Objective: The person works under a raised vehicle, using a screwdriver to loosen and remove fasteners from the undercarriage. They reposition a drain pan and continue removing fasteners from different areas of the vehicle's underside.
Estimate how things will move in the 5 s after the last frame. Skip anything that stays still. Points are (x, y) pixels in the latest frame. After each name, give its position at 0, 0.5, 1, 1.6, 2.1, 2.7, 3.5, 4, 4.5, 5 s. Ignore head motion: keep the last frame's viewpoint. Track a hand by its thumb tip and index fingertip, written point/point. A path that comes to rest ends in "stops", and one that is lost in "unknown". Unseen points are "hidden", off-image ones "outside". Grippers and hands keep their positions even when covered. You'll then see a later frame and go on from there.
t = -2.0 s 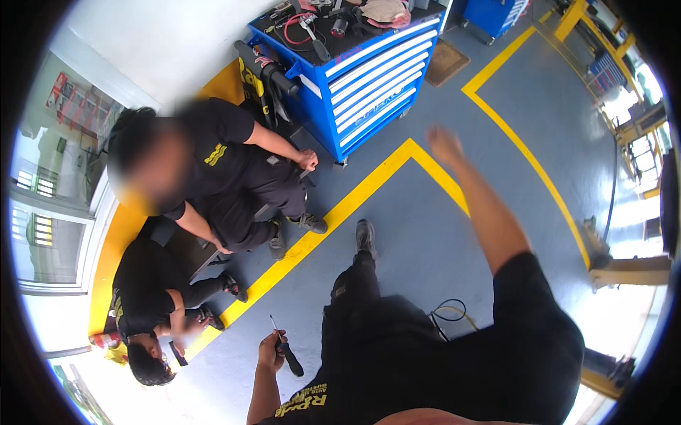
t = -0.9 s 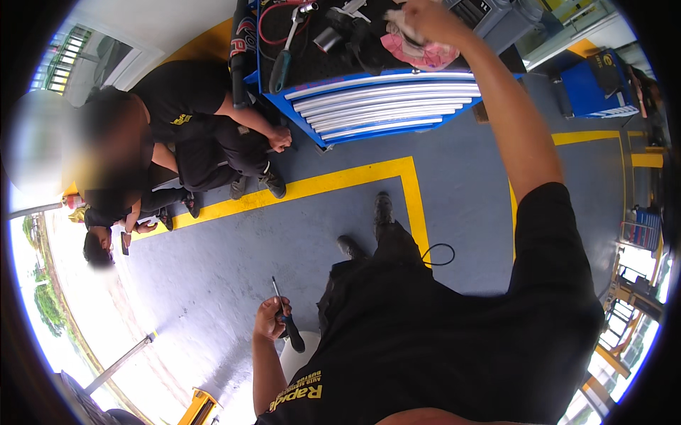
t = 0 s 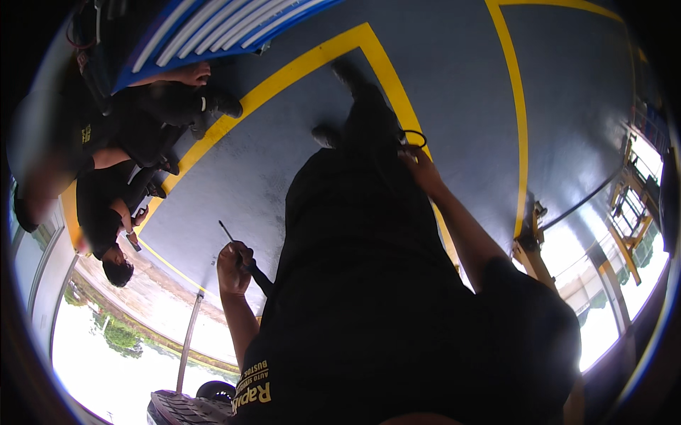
screwdriver with black and blue handle: (247, 262) (253, 254) (265, 263) (254, 257) (231, 226) outside hidden (158, 129) (168, 193) (183, 199)
round beige rag with pink edging: outside outside outside outside outside outside hidden (178, 254) (239, 293) (256, 242)
left hand: (228, 245)/(243, 249) (235, 244)/(249, 244) (244, 253)/(256, 250) (229, 244)/(243, 241) (206, 207)/(222, 206) outside unknown
right hand: (401, 157)/(403, 148) (381, 97)/(380, 97) (372, 94)/(374, 85) (345, 104)/(344, 100) (366, 107)/(367, 109) outside unknown

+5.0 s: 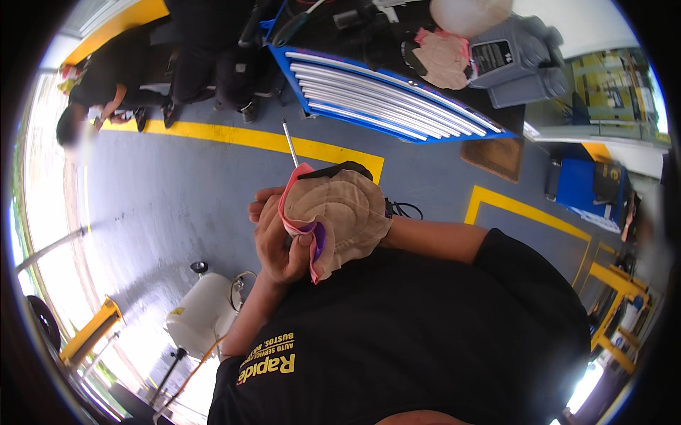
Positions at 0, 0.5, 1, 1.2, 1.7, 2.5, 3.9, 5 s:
screwdriver with black and blue handle: (296, 166) (221, 220) (156, 255) (152, 245) (163, 194) (126, 221) (97, 282) (57, 268)
round beige rag with pink edging: (333, 219) (179, 325) (248, 316) (270, 297) hidden hidden hidden hidden
left hand: (311, 234)/(306, 200) (168, 343)/(159, 302) (236, 306)/(243, 298) (254, 282)/(258, 275) (257, 259)/(265, 261) (242, 212)/(244, 207) (104, 284)/(102, 276) (59, 299)/(59, 295)
right hand: (321, 258)/(285, 212) (219, 230)/(223, 248) (159, 259)/(166, 261) (155, 250)/(162, 253) (167, 197)/(174, 204) (132, 222)/(138, 223) (97, 283)/(101, 278) (57, 268)/(57, 264)

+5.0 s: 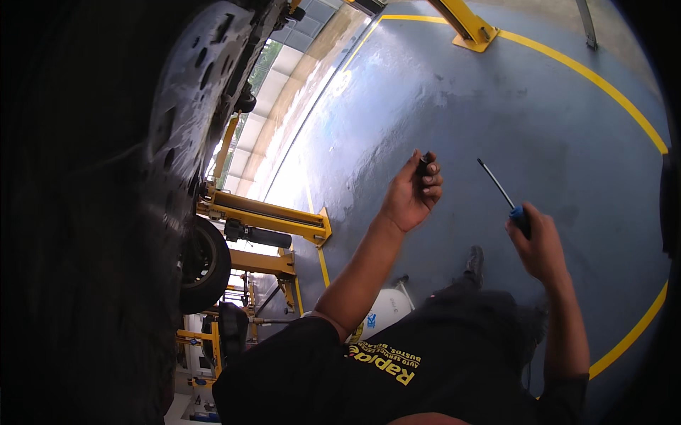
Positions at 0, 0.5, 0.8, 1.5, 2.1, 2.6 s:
screwdriver with black and blue handle: (515, 210) (444, 172) (454, 158) (425, 159) (334, 129) (299, 149)
small dark screw: (424, 161) (381, 136) (410, 122) (346, 102) (249, 84) (184, 128)
left hand: (417, 152)/(431, 157) (374, 132)/(387, 133) (394, 121)/(405, 120) (370, 113)/(380, 110) (240, 101)/(258, 74) (188, 148)/(199, 109)
right hand: (512, 225)/(523, 226) (443, 185)/(453, 184) (455, 170)/(465, 169) (433, 169)/(431, 166) (342, 150)/(332, 119) (311, 170)/(291, 132)

